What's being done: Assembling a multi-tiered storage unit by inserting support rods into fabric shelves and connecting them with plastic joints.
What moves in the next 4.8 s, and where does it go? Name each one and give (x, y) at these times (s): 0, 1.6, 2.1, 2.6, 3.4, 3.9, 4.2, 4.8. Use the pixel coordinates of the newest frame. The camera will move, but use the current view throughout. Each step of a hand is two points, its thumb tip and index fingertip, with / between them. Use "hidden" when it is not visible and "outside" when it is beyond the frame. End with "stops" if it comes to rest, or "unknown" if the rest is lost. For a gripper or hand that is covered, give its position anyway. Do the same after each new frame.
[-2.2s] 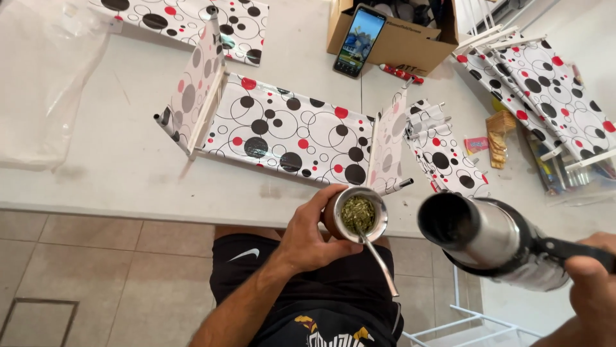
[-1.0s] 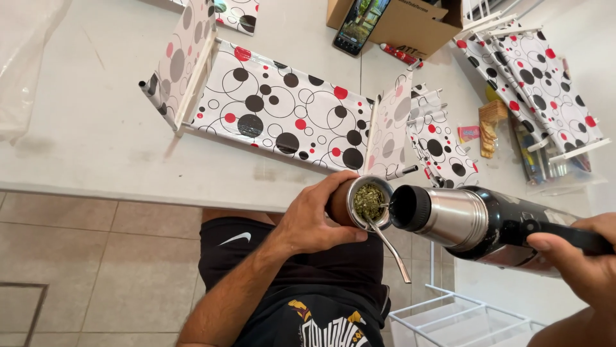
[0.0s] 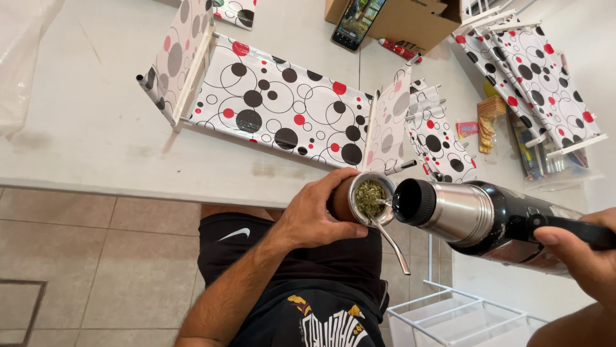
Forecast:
brown mate cup with metal straw: (367, 199) (412, 214) (418, 218) (408, 215) (435, 220) (444, 223) (461, 223) (528, 202)
steel and black thermos: (493, 224) outside stops
left hand: (363, 234)/(360, 175) (393, 251)/(387, 190) (394, 257)/(389, 197) (389, 253)/(383, 194) (410, 256)/(409, 195) (414, 261)/(414, 194) (415, 254)/(411, 188) (322, 206)/(309, 171)

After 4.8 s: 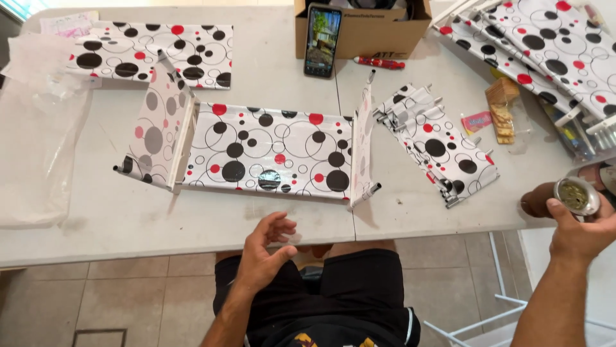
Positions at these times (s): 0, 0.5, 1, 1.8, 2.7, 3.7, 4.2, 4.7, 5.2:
brown mate cup with metal straw: (560, 199) (564, 188) (567, 186) stops
left hand: (297, 247)/(287, 212) (300, 248)/(291, 214) (299, 246)/(290, 213) (286, 229)/(283, 214) (235, 210)/(241, 231) (251, 210)/(251, 229) stops
right hand: (549, 197)/(585, 186) (558, 182)/(588, 185) (550, 183)/(588, 187) (444, 238)/(452, 234) (353, 212)/(366, 208) (351, 211)/(362, 204) stops

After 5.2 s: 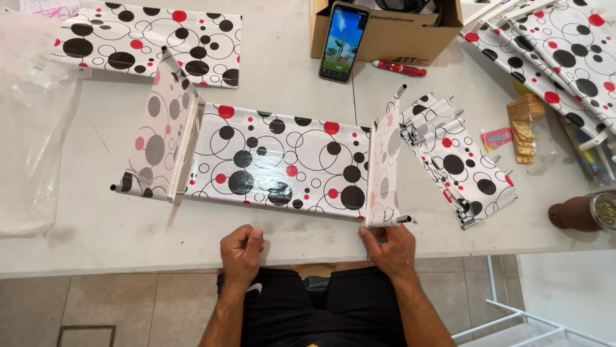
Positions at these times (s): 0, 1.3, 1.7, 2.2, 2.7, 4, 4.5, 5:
dotted fabric shelf with side panels: (278, 159) (278, 159) (277, 160) (278, 156) (278, 156) (278, 156) (300, 170) (282, 237)
dotted fabric shelf with white end bars: (576, 52) (576, 52) (576, 52) (576, 52) (576, 52) hidden hidden (429, 35)
left hand: (258, 229)/(257, 250) (257, 225)/(260, 245) (258, 225)/(261, 245) (256, 225)/(259, 243) (287, 244)/(283, 264) (176, 204)/(159, 201) (201, 205)/(190, 218) (11, 304)/(47, 191)
right hand: (363, 230)/(374, 223) (360, 229)/(376, 231) (359, 230)/(375, 232) (496, 202)/(512, 201) (514, 187)/(534, 183) unknown

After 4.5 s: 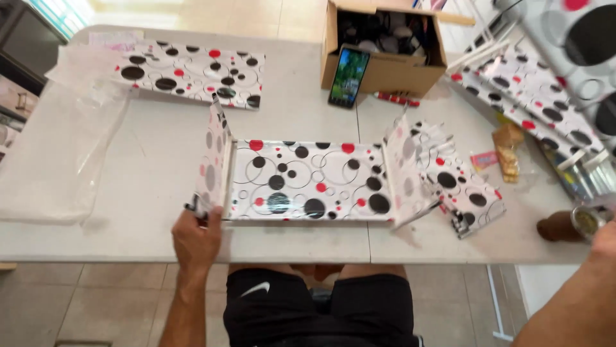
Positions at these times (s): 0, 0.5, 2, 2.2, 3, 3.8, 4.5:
dotted fabric shelf with side panels: (308, 180) (297, 210) (270, 209) (278, 199) (317, 225) (306, 222) (315, 229)
dotted fabric shelf with white end bars: hidden (410, 77) hidden (378, 84) (303, 147) (294, 157) (270, 178)
left hand: (219, 209)/(207, 221) (104, 231)/(123, 164) (170, 169)/(224, 144) (140, 128)/(173, 129) (222, 121)/(235, 116) (229, 117)/(241, 115) (192, 253)/(206, 231)

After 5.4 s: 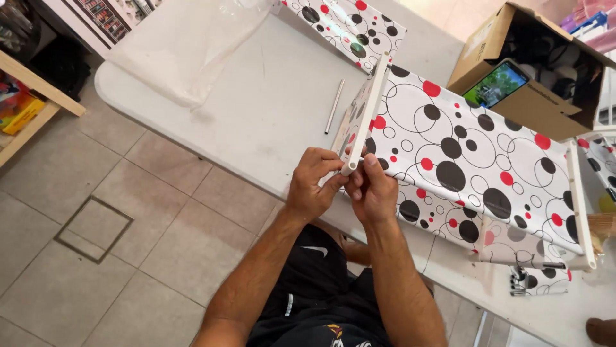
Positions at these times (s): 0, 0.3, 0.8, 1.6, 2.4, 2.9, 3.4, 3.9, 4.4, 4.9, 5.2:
dotted fabric shelf with side panels: (433, 217) (435, 217) (440, 207) (354, 193) (450, 227) (459, 227) (459, 226) (447, 226) (502, 232) (417, 199) (408, 182)
dotted fabric shelf with white end bars: (467, 159) (469, 159) (472, 152) (381, 141) (415, 138) (440, 143) (444, 145) (424, 146) (474, 157) (439, 135) (439, 130)
left hand: (352, 175)/(347, 168) (354, 177)/(347, 173) (358, 178)/(346, 177) (261, 101)/(259, 110) (539, 179)/(527, 157) (532, 175)/(522, 159) (536, 175)/(524, 160) (518, 173)/(512, 161) (465, 272)/(488, 264) (481, 260)/(485, 250) (480, 257)/(486, 248)
right hand: (370, 156)/(350, 154) (371, 160)/(351, 151) (364, 158)/(355, 176) (422, 289)/(427, 284) (490, 166)/(481, 155) (495, 163)/(477, 161) (489, 164)/(472, 159) (485, 163)/(470, 159) (521, 224)/(512, 225) (447, 249)/(444, 232) (450, 249)/(442, 228)

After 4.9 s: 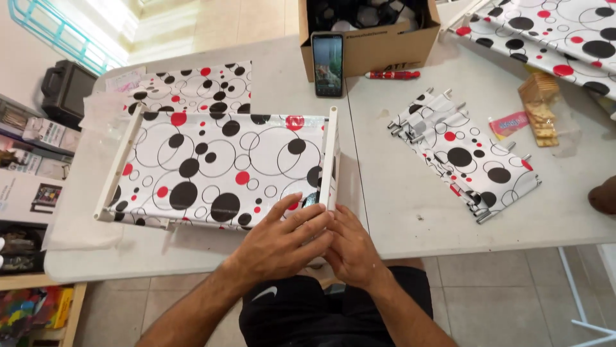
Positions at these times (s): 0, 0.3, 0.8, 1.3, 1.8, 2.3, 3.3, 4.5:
dotted fabric shelf with side panels: (241, 229) (222, 222) (220, 224) (217, 225) (216, 211) (216, 212) (228, 214) (272, 235)
dotted fabric shelf with white end bars: (219, 170) (219, 165) (221, 167) (222, 168) (229, 154) (230, 154) (227, 156) (262, 178)
left hand: (327, 246)/(335, 230) (328, 243)/(336, 228) (332, 243)/(340, 226) (333, 244)/(342, 224) (327, 238)/(340, 211) (328, 236)/(343, 212) (333, 238)/(346, 215) (188, 233)/(178, 225)
right hand: (313, 246)/(311, 229) (313, 246)/(308, 227) (317, 246)/(314, 232) (316, 246)/(315, 232) (315, 237)/(317, 225) (310, 235)/(321, 233) (313, 239)/(312, 221) (350, 243)/(360, 222)

